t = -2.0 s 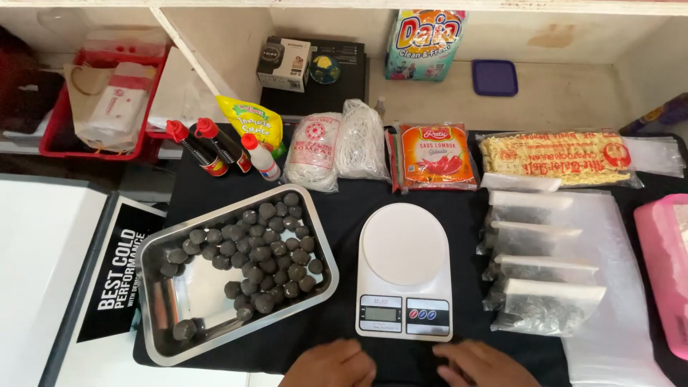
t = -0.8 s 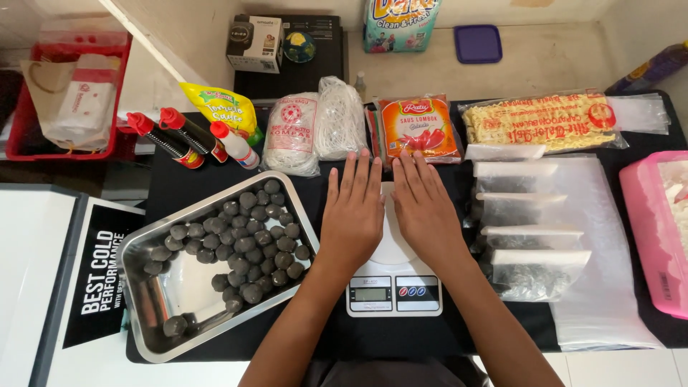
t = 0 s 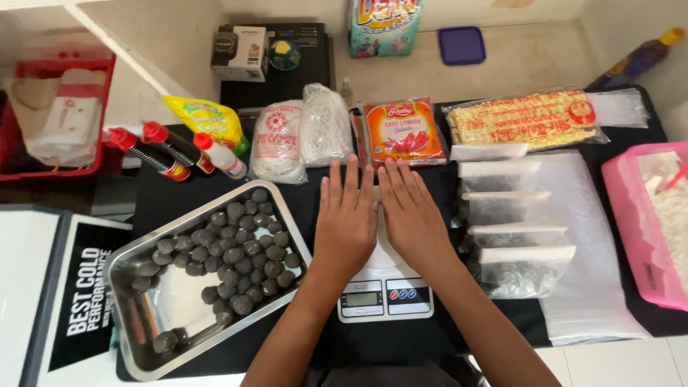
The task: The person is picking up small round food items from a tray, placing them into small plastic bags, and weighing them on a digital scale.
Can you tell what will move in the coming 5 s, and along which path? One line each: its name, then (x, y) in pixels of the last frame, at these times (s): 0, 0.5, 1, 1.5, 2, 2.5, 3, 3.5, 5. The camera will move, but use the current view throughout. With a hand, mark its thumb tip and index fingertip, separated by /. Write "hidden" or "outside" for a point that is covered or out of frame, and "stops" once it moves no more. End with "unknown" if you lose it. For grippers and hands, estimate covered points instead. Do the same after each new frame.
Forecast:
clear plastic bag: (574, 234) (574, 234) (574, 234) (600, 235) outside outside (456, 175) (378, 173) (384, 196)
left hand: (374, 202)/(370, 167) (416, 207)/(417, 174) (426, 220)/(425, 183) (429, 223)/(423, 186) (425, 227)/(423, 196) (450, 244)/(449, 212) (395, 241)/(401, 240) (341, 212)/(345, 209) (345, 227)/(355, 230)
right hand: (383, 200)/(378, 171) (561, 219)/(566, 189) (571, 249)/(567, 232) (629, 238)/(633, 226) outside (636, 214)/(618, 198) (451, 171)/(411, 167) (420, 220)/(417, 198) (379, 270)/(369, 255)

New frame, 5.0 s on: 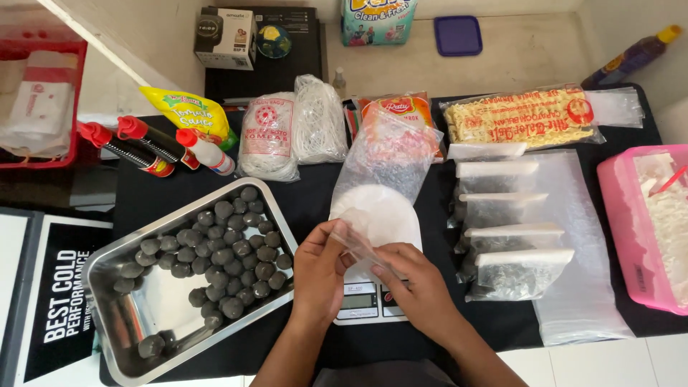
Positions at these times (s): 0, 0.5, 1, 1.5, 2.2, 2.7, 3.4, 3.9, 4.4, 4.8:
clear plastic bag: (382, 193) (379, 231) (380, 241) (383, 230) (395, 223) (388, 219) (387, 233) (383, 253) (388, 237) (383, 226)
left hand: (341, 226)/(351, 229) (351, 274)/(350, 294) (354, 257)/(351, 288) (363, 259)/(356, 237) (361, 234)/(353, 247) (358, 234)/(350, 235) (361, 242)/(364, 248) (368, 282)/(367, 299) (391, 288)/(367, 265) (343, 231)/(335, 225)
right hand: (376, 269)/(365, 253) (414, 253)/(422, 274) (424, 234)/(424, 274) (399, 263)/(422, 226) (434, 242)/(446, 244) (406, 249)/(415, 249) (402, 264)/(394, 262) (435, 259)/(440, 283) (402, 283)/(419, 248) (409, 248)/(434, 238)

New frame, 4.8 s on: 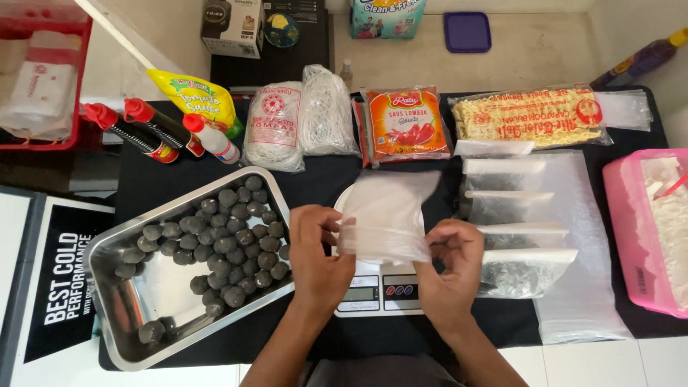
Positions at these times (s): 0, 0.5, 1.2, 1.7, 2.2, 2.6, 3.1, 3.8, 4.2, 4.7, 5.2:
clear plastic bag: (389, 220) (397, 225) (383, 253) (393, 251) (405, 217) (402, 208) (376, 239) (397, 259) (395, 225) (393, 224) (386, 236)
left hand: (349, 225)/(341, 218) (373, 252)/(360, 249) (364, 247)/(367, 241) (365, 275)/(362, 292) (382, 260)/(378, 235) (361, 251)/(360, 251) (352, 237)/(353, 229) (383, 281)/(386, 275) (364, 250)/(367, 229) (346, 250)/(364, 231) (380, 251)/(387, 241)
right hand: (415, 244)/(440, 235) (431, 230)/(447, 242) (393, 277)/(384, 289) (446, 260)/(430, 283) (410, 260)/(424, 247) (433, 244)/(434, 246) (398, 253)/(390, 246) (441, 253)/(432, 270) (425, 243)/(426, 234) (433, 235)/(436, 238) (409, 233)/(407, 226)

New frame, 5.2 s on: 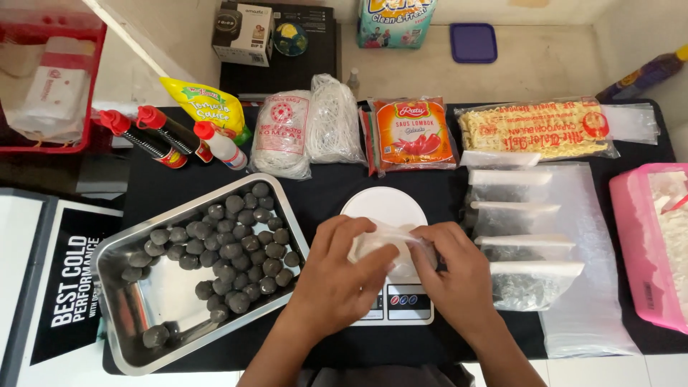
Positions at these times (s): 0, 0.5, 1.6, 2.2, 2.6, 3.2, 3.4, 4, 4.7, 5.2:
clear plastic bag: (391, 247) (390, 248) (379, 237) (382, 237) (382, 237) (386, 237) (386, 235) stops
left hand: (385, 263)/(392, 252) (379, 280)/(372, 272) (376, 260)/(365, 255) (378, 254)/(373, 231) (378, 248)/(368, 227) (381, 253)/(372, 232) (381, 257)/(380, 234) (375, 246)/(375, 220) (382, 263)/(374, 258) (393, 251)/(382, 227)
right hand: (413, 245)/(412, 237) (407, 245)/(400, 236) (400, 219)/(386, 219) (399, 224)/(387, 216) (388, 242)/(385, 222) (401, 235)/(403, 221) (408, 238)/(400, 214) (374, 257)/(397, 210) (372, 262)/(391, 205) (372, 259)/(395, 209)

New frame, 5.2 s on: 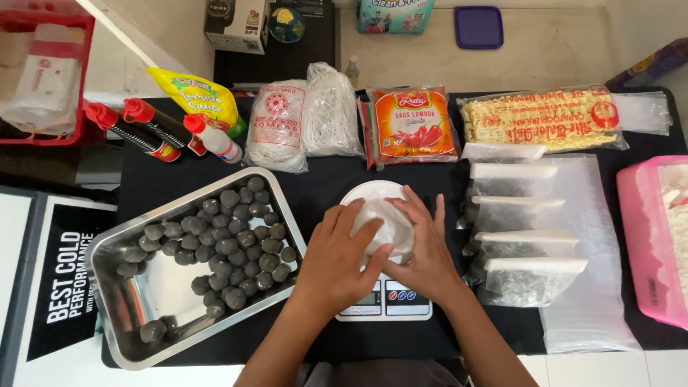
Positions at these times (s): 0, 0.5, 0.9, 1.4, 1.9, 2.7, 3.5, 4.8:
dark round food ball: hidden hidden hidden (253, 234) (350, 230) (383, 223) stops
left hand: (390, 248)/(380, 223) (314, 235)/(312, 215) (234, 253)/(218, 238) (249, 248)/(236, 229) (349, 242)/(341, 223) (390, 230)/(387, 214) (309, 228)/(300, 211) (214, 262)/(201, 251)

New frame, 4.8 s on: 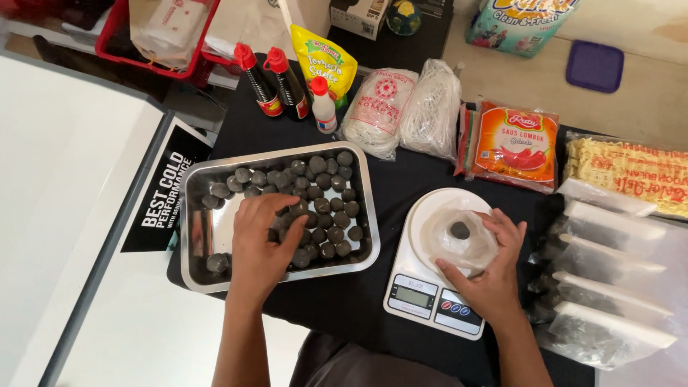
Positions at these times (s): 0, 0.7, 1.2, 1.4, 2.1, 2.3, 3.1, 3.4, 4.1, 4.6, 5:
dark round food ball: (299, 207) (441, 234) (443, 227) (445, 229) stops
dark round food ball: hidden hidden hidden hidden hidden hidden hidden (344, 204) (396, 215) (475, 246) (477, 247)
left hand: (303, 218)/(296, 204) (452, 243)/(454, 223) (457, 230)/(458, 217) (458, 233)/(461, 217) (468, 237)/(477, 217) (462, 236)/(470, 216) (351, 225)/(333, 214) (348, 211)/(334, 196) (399, 223)/(390, 202) (476, 257)/(474, 236) (478, 258)/(479, 237)

